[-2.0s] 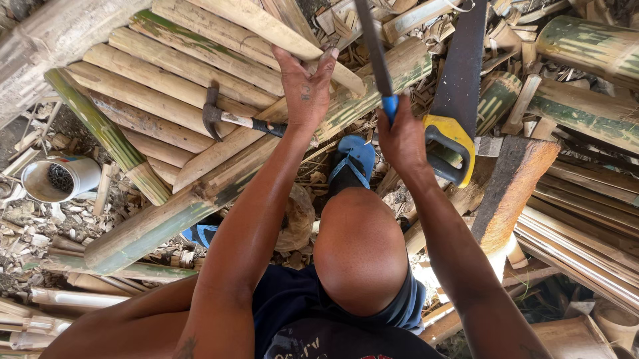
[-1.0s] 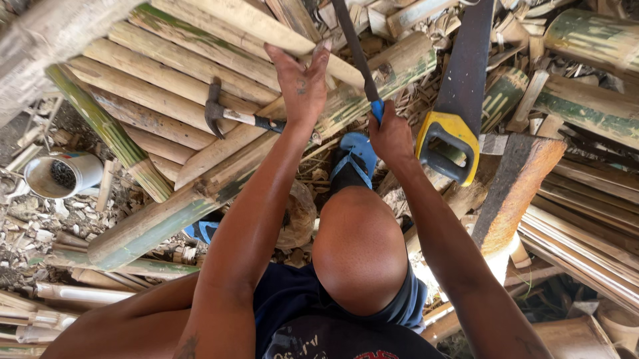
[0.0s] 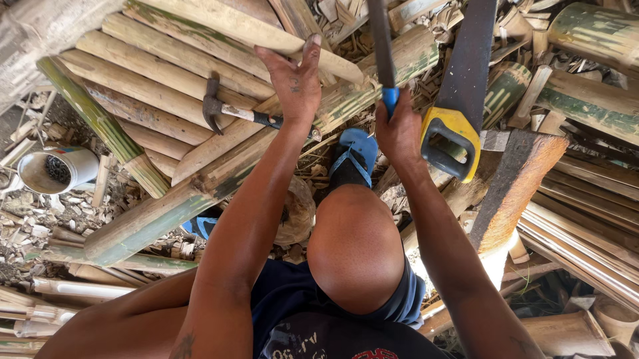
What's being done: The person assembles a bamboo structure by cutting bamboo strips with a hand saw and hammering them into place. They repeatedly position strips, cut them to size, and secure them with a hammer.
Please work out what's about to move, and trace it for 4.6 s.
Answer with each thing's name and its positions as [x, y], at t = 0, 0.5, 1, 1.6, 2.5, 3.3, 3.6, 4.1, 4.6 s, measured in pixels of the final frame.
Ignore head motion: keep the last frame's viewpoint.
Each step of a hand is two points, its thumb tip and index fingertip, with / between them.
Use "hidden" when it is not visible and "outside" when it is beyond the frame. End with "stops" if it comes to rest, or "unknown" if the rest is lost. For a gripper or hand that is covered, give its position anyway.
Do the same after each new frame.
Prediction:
pale bamboo strip with tapered ends: [245, 29] [215, 36] [214, 68] [235, 117] [158, 12] outside [135, 1] [313, 201] [342, 207]
machete with blue handle: [383, 52] [359, 53] [372, 64] [367, 93] [291, 34] [293, 28] [296, 24] [391, 83] [369, 81]
left hand: [315, 51]/[258, 41] [298, 46]/[259, 45] [298, 62]/[251, 56] [274, 88]/[256, 103] [155, 34]/outside [160, 14]/outside [167, 13]/outside [341, 143]/[341, 150] [355, 127]/[359, 148]
right hand: [379, 105]/[387, 102] [371, 111]/[383, 106] [370, 122]/[373, 115] [353, 126]/[363, 129] [290, 83]/[300, 80] [292, 73]/[299, 73] [295, 73]/[299, 69] [375, 141]/[385, 138] [365, 136]/[378, 128]

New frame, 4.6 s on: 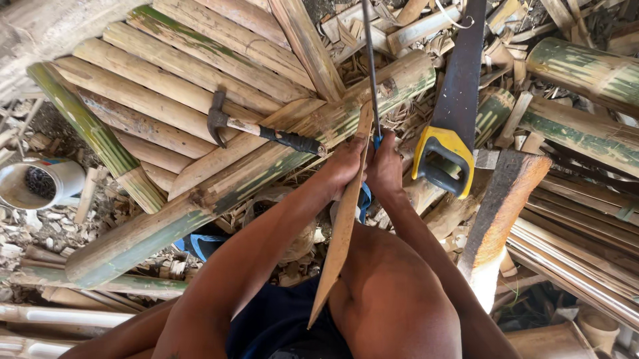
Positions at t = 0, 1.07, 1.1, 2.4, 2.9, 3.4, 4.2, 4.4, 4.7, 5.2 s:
pale bamboo strip with tapered ends: [345, 214] [331, 214] [328, 207] [311, 197] [296, 179] [292, 180] [190, 82] [140, 19] [157, 15] [144, 6]
machete with blue handle: [373, 90] [376, 93] [379, 90] [369, 89] [366, 121] [373, 124] [338, 60] [309, 52] [320, 38] [346, 44]
left hand: [359, 135]/[363, 155] [357, 141]/[356, 152] [356, 142]/[355, 151] [345, 145]/[332, 143] [351, 148]/[330, 130] [353, 142]/[326, 145] [239, 75]/[232, 30] [188, 17]/outside [175, 29]/outside [168, 16]/outside
right hand: [369, 144]/[382, 135] [376, 132]/[388, 130] [376, 132]/[386, 131] [379, 136]/[391, 127] [373, 150]/[384, 136] [378, 147]/[388, 138] [338, 118]/[345, 115] [317, 105]/[319, 102] [318, 99]/[320, 93] [326, 105]/[333, 100]

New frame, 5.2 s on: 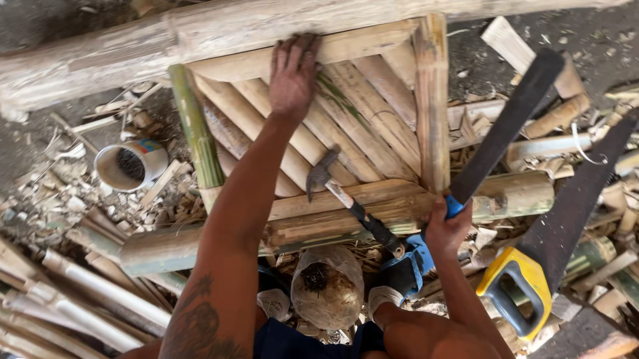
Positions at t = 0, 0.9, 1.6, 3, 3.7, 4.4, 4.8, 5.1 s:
pale bamboo strip with tapered ends: [305, 53] [399, 283] [435, 319] [434, 250] [422, 305] [417, 305] [414, 300] [414, 300]
machete with blue handle: [489, 150] [534, 208] [524, 207] [564, 214] [540, 207] [543, 210] [520, 196] [495, 184]
left hand: [320, 65]/[317, 35] [460, 252]/[446, 225] [482, 254]/[468, 266] [474, 236]/[467, 193] [487, 273]/[467, 254] [480, 263]/[457, 261] [474, 261]/[456, 254] [478, 263]/[457, 249]
right hand: [441, 198]/[449, 195] [489, 253]/[504, 253] [498, 262]/[514, 259] [523, 258]/[535, 260] [509, 257]/[523, 254] [513, 259]/[529, 256] [497, 251]/[518, 246] [485, 242]/[503, 238]

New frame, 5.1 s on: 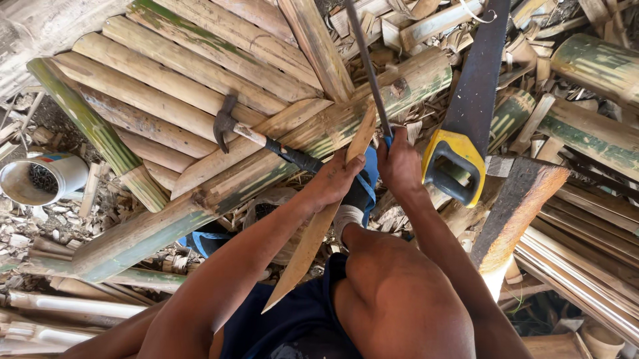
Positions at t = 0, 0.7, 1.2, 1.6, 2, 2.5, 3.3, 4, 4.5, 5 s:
pale bamboo strip with tapered ends: [326, 209] [324, 204] [324, 204] [319, 198] [312, 190] [238, 123] [155, 71] outside outside [134, 1]
machete with blue handle: [371, 80] [371, 77] [374, 75] [372, 76] [376, 82] [360, 102] [402, 81] [355, 51] stops
left hand: [363, 153]/[356, 153] [363, 152]/[352, 150] [363, 151]/[355, 158] [360, 151]/[354, 154] [359, 156]/[340, 140] [301, 133]/[319, 93] [214, 52]/[201, 14] [132, 27]/outside [134, 19]/outside [136, 23]/outside
right hand: [382, 139]/[395, 129] [385, 133]/[400, 119] [384, 128]/[397, 121] [383, 128]/[401, 118] [383, 126]/[398, 119] [384, 144]/[397, 138] [390, 112]/[400, 92] [210, 15]/outside [217, 20]/outside [217, 23]/outside

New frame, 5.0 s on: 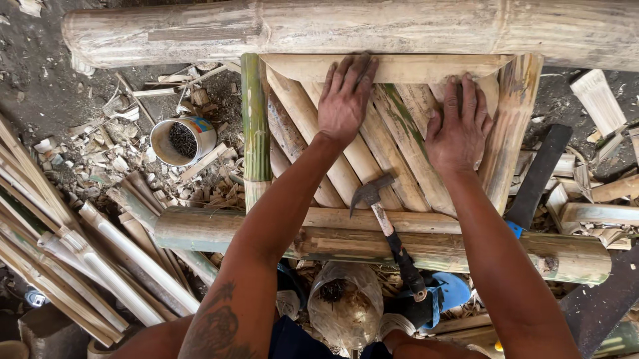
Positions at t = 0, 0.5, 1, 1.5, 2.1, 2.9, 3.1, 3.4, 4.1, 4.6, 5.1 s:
pale bamboo strip with tapered ends: [385, 68] [384, 69] [378, 64] [385, 77] [385, 77] [385, 77] [385, 77] [385, 77] [375, 82] stops
claw hammer: [388, 232] [388, 232] [391, 224] [402, 219] [406, 239] [564, 181] [571, 177] [569, 161] [520, 144] [520, 163] [526, 161]
left hand: [371, 83]/[376, 52] [361, 88]/[377, 52] [366, 86]/[374, 45] [284, 204]/[285, 197] [362, 295]/[359, 292] [434, 209]/[441, 205] [449, 125]/[459, 121] [473, 57]/[478, 52] [471, 76]/[478, 68] [468, 79]/[478, 70] [465, 79]/[474, 70]
right hand: [436, 115]/[452, 78] [435, 115]/[454, 77] [379, 226]/[392, 203] [394, 263]/[405, 242] [399, 280]/[407, 273] [560, 232]/[572, 221] [577, 211]/[597, 204] [573, 181]/[588, 172] [534, 153]/[536, 154] [520, 169]/[537, 161] [528, 158]/[536, 156]

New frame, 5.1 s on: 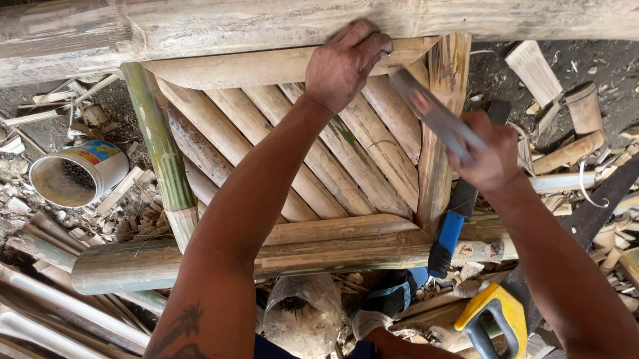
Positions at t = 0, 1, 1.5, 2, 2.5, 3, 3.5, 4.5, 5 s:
claw hammer: [454, 130] [459, 113] [449, 93] [464, 68] [429, 246] [411, 317] [345, 183] [265, 148] [268, 163]
left hand: [380, 53]/[386, 42] [347, 42]/[363, 28] [346, 41]/[359, 18] [342, 33]/[354, 8] [316, 322]/[316, 307] [328, 301]/[326, 292] [209, 156]/[210, 154] [201, 87]/[194, 79] [202, 82]/[205, 80]
right hand: [449, 129]/[458, 125] [467, 104]/[467, 98] [459, 91]/[461, 93] [465, 82]/[476, 89] [434, 268]/[446, 250] [420, 344]/[450, 316] [349, 207]/[367, 201] [274, 152]/[280, 138] [275, 156]/[281, 146]

